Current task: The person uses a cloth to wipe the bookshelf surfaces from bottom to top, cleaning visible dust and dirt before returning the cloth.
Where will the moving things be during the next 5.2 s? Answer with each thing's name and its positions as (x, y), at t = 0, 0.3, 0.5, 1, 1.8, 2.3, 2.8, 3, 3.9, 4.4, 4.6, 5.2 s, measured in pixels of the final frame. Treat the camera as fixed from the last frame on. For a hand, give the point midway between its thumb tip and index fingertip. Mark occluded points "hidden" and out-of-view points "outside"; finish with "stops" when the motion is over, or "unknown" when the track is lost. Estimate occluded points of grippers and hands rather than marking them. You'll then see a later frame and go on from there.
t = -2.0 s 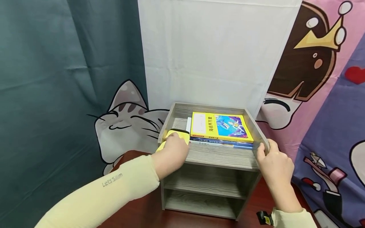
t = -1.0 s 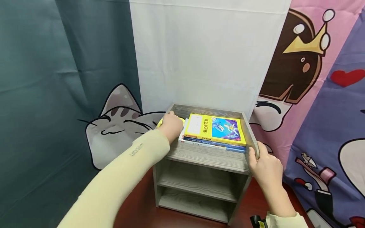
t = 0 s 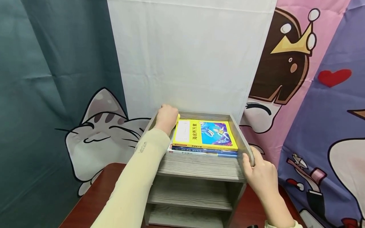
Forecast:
yellow cloth with black trim: (177, 118) (157, 123) (175, 112) (180, 112) (183, 114) (212, 122) (190, 119) (197, 120) (226, 130) (232, 142) (233, 148) (242, 167)
left hand: (172, 116) (169, 118) (172, 110) (176, 108) (183, 113) (210, 120) (186, 118) (193, 117) (226, 131) (232, 139) (234, 144) (243, 163)
right hand: (248, 153) (248, 153) (248, 152) (248, 153) (248, 153) (248, 153) (248, 153) (248, 153) (246, 152) (252, 152) (253, 153) (255, 158)

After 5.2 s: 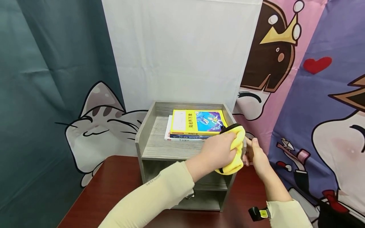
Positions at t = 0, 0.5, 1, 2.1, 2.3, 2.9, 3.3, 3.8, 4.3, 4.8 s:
yellow cloth with black trim: (234, 150) (237, 151) (191, 154) (160, 188) (176, 188) (201, 187) (221, 189) (246, 167) (229, 194) (223, 204)
left hand: (235, 147) (240, 164) (190, 163) (159, 196) (177, 196) (199, 196) (218, 196) (249, 178) (236, 204) (231, 216)
right hand: (246, 142) (248, 140) (247, 142) (246, 144) (245, 144) (244, 145) (245, 145) (264, 137) (249, 139) (239, 130)

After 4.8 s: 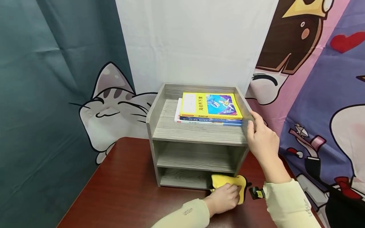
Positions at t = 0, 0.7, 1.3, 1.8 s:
yellow cloth with black trim: (230, 187) (200, 192) (169, 188) (154, 192)
left hand: (238, 199) (203, 201) (170, 196) (154, 196)

